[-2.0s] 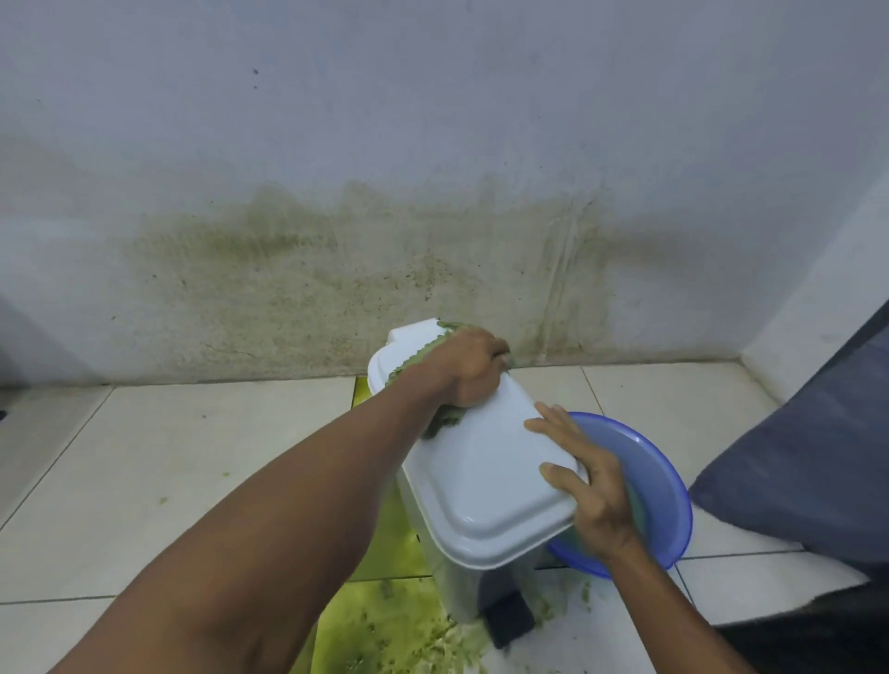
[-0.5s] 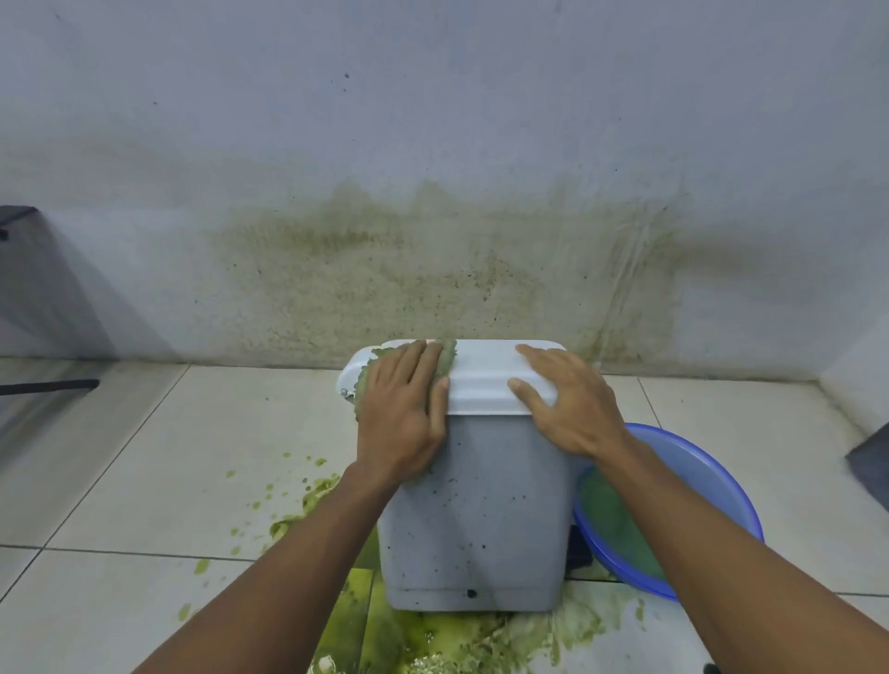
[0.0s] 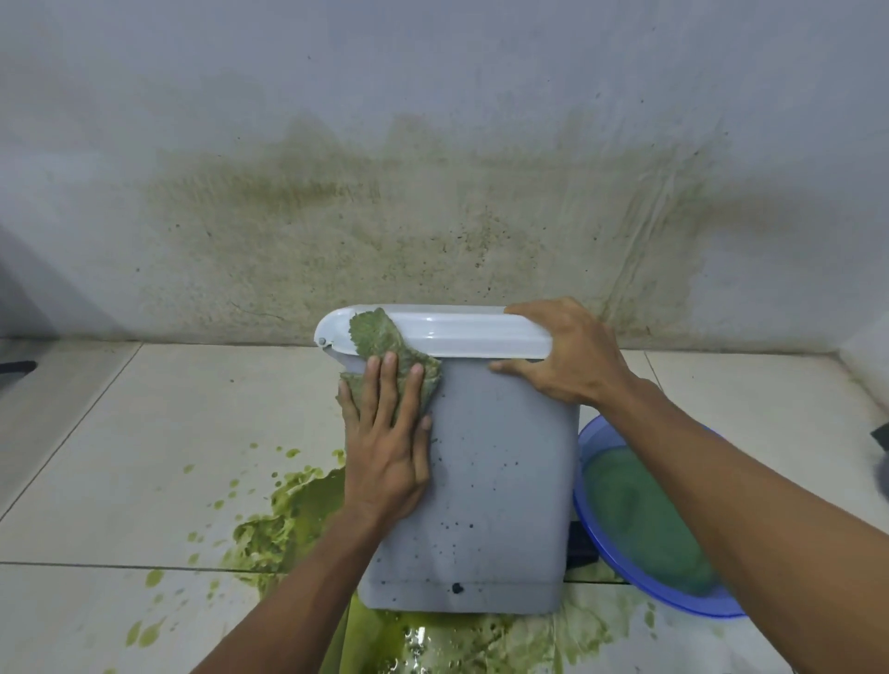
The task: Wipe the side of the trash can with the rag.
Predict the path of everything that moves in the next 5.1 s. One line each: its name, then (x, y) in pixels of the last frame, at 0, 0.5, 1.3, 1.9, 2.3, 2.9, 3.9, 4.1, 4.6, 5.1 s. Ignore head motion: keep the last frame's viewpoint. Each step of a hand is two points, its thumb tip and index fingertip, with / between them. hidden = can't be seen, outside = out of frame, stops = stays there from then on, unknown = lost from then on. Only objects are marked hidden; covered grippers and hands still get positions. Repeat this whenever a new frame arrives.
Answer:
gray pedal trash can with white lid: (469, 459) (458, 498) (453, 495) (450, 494) (451, 498) (451, 489) (457, 481) (455, 478) (445, 490) (448, 487)
green rag: (392, 361) (384, 389) (421, 445) (504, 450) (503, 451) (518, 473) (503, 512) (479, 593) (494, 588) (461, 558)
left hand: (422, 409)/(410, 359) (416, 441)/(404, 385) (477, 450)/(459, 394) (553, 483)/(561, 431) (559, 473)/(556, 417) (564, 499)/(578, 437) (540, 548)/(584, 507) (496, 647)/(557, 623) (532, 632)/(587, 594) (483, 597)/(532, 553)
right hand: (491, 362)/(507, 310) (491, 381)/(495, 341) (499, 355)/(503, 336) (514, 353)/(507, 335) (519, 357)/(505, 339) (520, 358)/(505, 339) (502, 369)/(503, 338) (504, 369)/(509, 336) (502, 383)/(522, 347) (497, 381)/(516, 346)

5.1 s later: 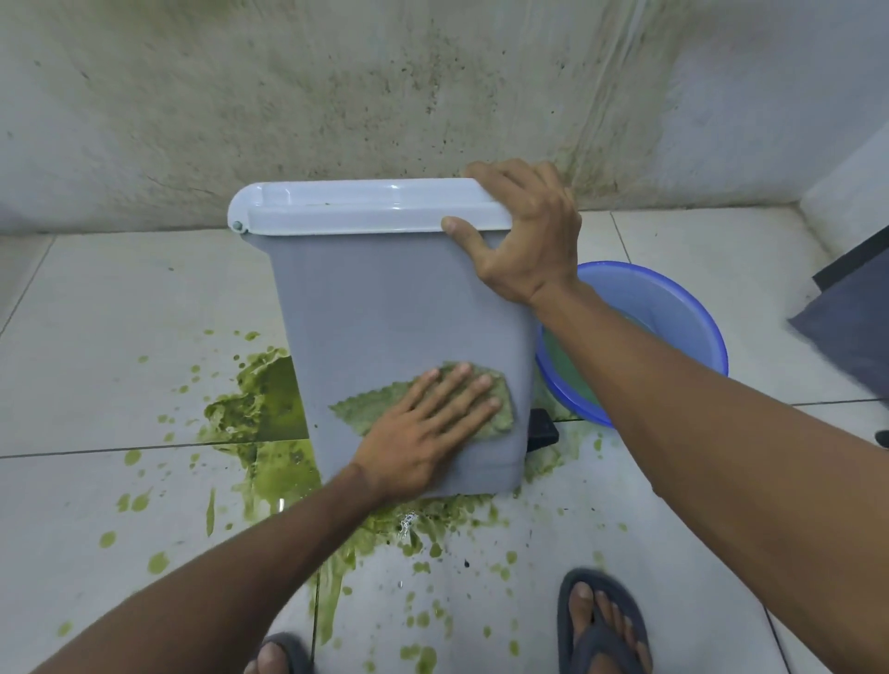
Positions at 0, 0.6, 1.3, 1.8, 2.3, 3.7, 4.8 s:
gray pedal trash can with white lid: (403, 333) (404, 336) (407, 350) (406, 349) (405, 348) (402, 356) (405, 390)
green rag: (424, 403) (399, 398) (327, 345) (323, 412) (326, 421) (339, 350) (334, 245)
left hand: (446, 434)/(491, 391) (419, 428)/(469, 383) (340, 361)/(299, 323) (325, 385)/(289, 384) (338, 398)/(289, 413) (340, 387)/(352, 336) (428, 221)/(437, 212)
right hand: (447, 217)/(467, 179) (447, 216)/(466, 180) (451, 222)/(469, 184) (450, 223)/(469, 185) (451, 226)/(470, 188) (450, 224)/(469, 187) (489, 254)/(487, 255)

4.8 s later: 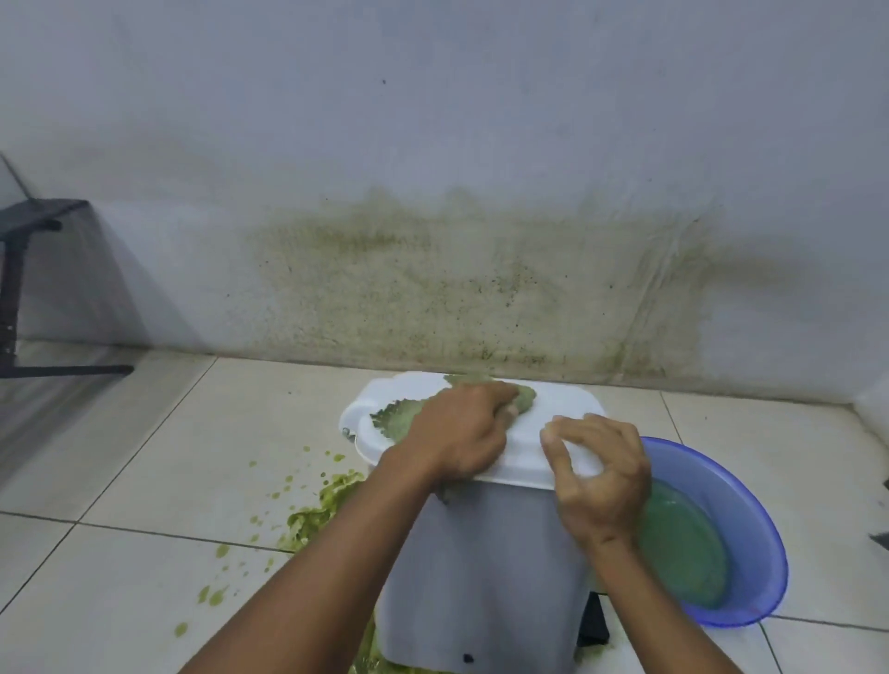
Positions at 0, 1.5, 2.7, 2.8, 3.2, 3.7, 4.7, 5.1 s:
gray pedal trash can with white lid: (483, 521) (493, 523) (517, 522) (509, 518) (519, 456) (517, 442) (507, 436) (507, 430)
green rag: (444, 407) (428, 491) (487, 441) (490, 398) (492, 381) (506, 400) (494, 516) (500, 490)
left hand: (510, 401)/(515, 393) (430, 447)/(441, 414) (492, 453)/(514, 421) (483, 398)/(502, 370) (482, 357)/(463, 314) (509, 446)/(508, 399) (495, 557)/(539, 525) (534, 530)/(566, 485)
right hand: (552, 431)/(549, 430) (402, 611)/(457, 505) (528, 521)/(509, 425) (510, 481)/(510, 387) (524, 322)/(522, 306) (526, 365)/(535, 295) (537, 325)/(537, 300) (536, 328)/(536, 302)

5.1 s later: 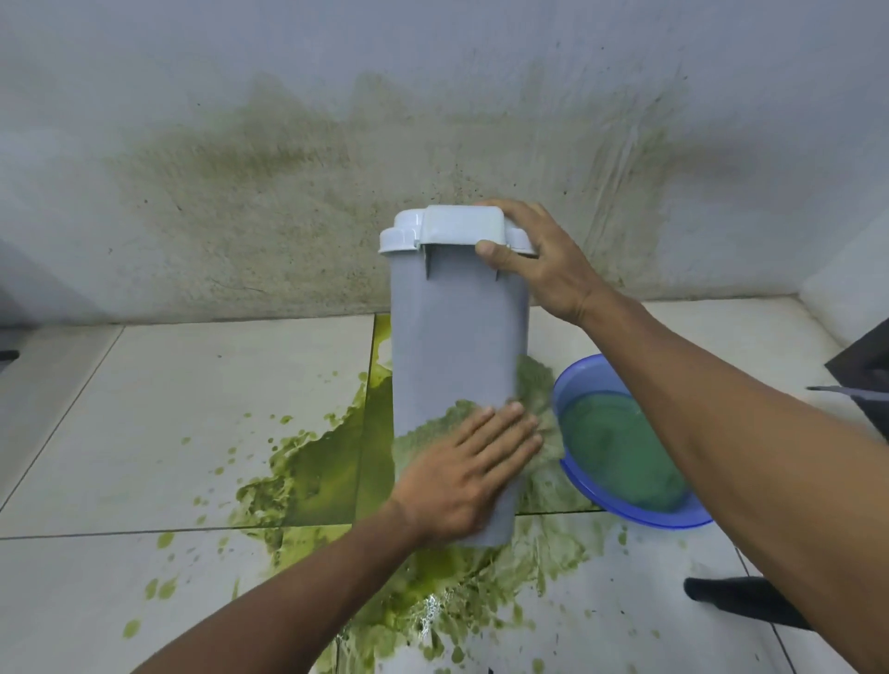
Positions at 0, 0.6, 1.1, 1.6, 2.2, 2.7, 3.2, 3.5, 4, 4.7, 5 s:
gray pedal trash can with white lid: (458, 372) (448, 362) (451, 367) (453, 369) (450, 360) (453, 366) (445, 377) (441, 402) (411, 445) (405, 453) (407, 439)
green rag: (458, 438) (465, 361) (468, 385) (407, 358) (423, 451) (443, 365) (428, 474) (399, 372) (403, 324) (400, 325) (369, 377)
left hand: (499, 474)/(530, 423) (483, 385)/(483, 331) (504, 404)/(525, 368) (415, 370)/(376, 333) (371, 424)/(366, 407) (385, 310)/(368, 301) (377, 454)/(354, 444) (334, 359)/(337, 339) (408, 328)/(419, 308) (490, 321)/(491, 275) (417, 413)/(414, 339)
right hand: (480, 244)/(478, 213) (474, 246)/(478, 209) (476, 246)/(481, 212) (475, 245)/(475, 209) (483, 251)/(483, 212) (480, 254)/(484, 213) (476, 267)/(481, 219) (456, 318)/(466, 255) (384, 510)/(444, 386) (372, 574)/(408, 503) (481, 278)/(464, 252)

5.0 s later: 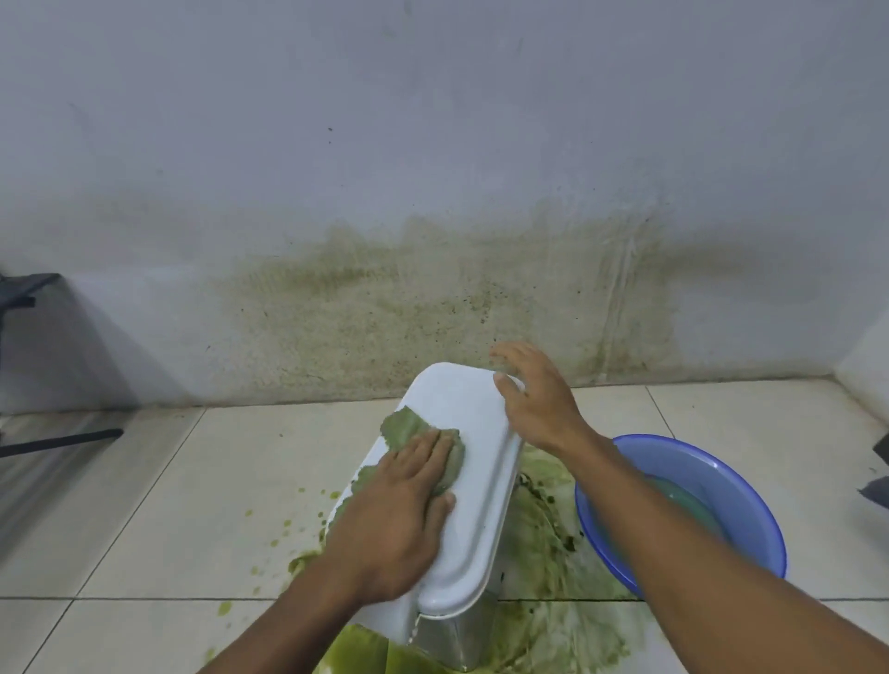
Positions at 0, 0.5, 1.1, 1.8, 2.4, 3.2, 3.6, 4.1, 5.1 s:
gray pedal trash can with white lid: (442, 507) (448, 509) (461, 506) (444, 510) (445, 510) (456, 502) (461, 495) (458, 494) (461, 504)
green rag: (413, 452) (432, 474) (390, 458) (317, 457) (319, 469) (356, 421) (378, 413) (385, 430) (395, 429)
left hand: (449, 482)/(447, 422) (508, 504)/(504, 435) (446, 465)/(444, 424) (315, 470)/(321, 450) (329, 487)/(328, 470) (342, 445)/(362, 428) (377, 423)/(359, 396) (385, 431)/(401, 416) (389, 434)/(401, 415)
right hand: (500, 373)/(487, 352) (502, 391)/(489, 373) (478, 426)/(466, 395) (467, 442)/(472, 407) (464, 439)/(471, 403) (455, 444)/(451, 397) (451, 442)/(463, 393) (446, 440)/(438, 398) (446, 452)/(454, 407)

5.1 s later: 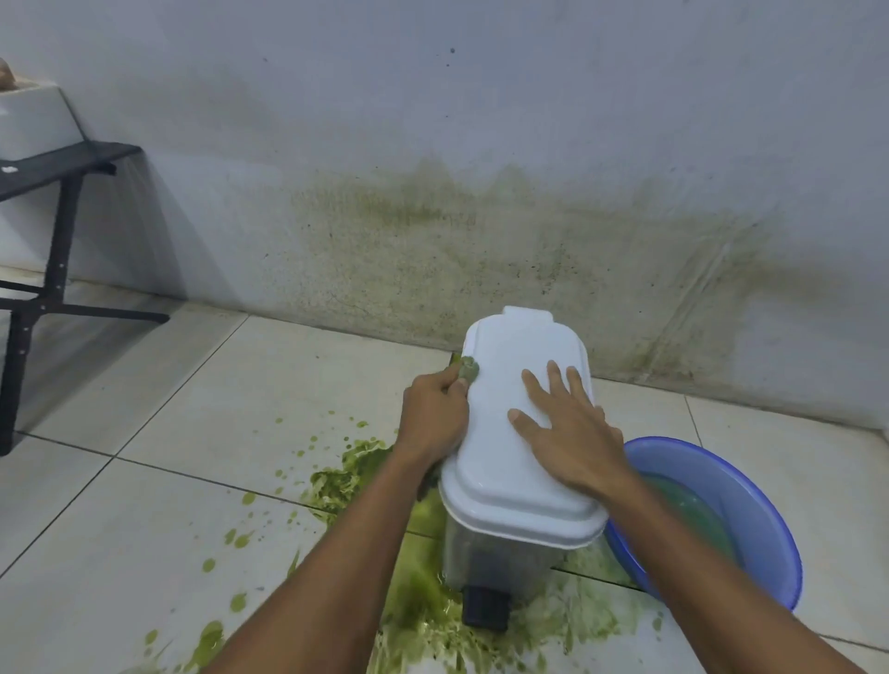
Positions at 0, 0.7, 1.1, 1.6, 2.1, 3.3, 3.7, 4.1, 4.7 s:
gray pedal trash can with white lid: (517, 459) (512, 436) (512, 430) (526, 434) (525, 435) (522, 428) (527, 420) (529, 406) (540, 409)
green rag: (464, 372) (441, 363) (417, 422) (417, 380) (416, 380) (425, 341) (428, 370) (470, 341) (482, 360)
left hand: (460, 375)/(471, 360) (428, 365)/(448, 381) (430, 437)/(419, 408) (407, 390)/(417, 372) (404, 391)/(421, 382) (411, 344)/(423, 365) (442, 390)/(437, 369) (467, 352)/(478, 348) (479, 358)/(496, 358)
right hand: (515, 405)/(526, 365) (494, 392)/(510, 359) (510, 381)/(499, 349) (492, 373)/(507, 342) (490, 375)/(509, 344) (556, 410)/(577, 359) (565, 393)/(549, 356) (528, 390)/(526, 351) (517, 389)/(525, 351)

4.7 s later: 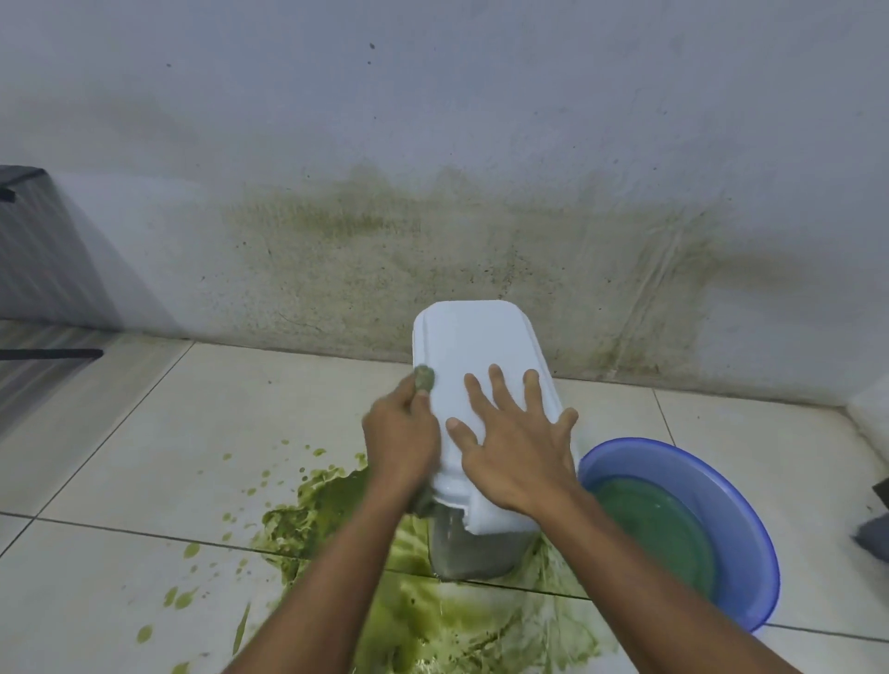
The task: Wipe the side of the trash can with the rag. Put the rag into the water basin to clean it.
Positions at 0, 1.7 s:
green rag: (422, 382) (516, 515)
left hand: (418, 381)/(438, 379) (527, 479)/(574, 464)

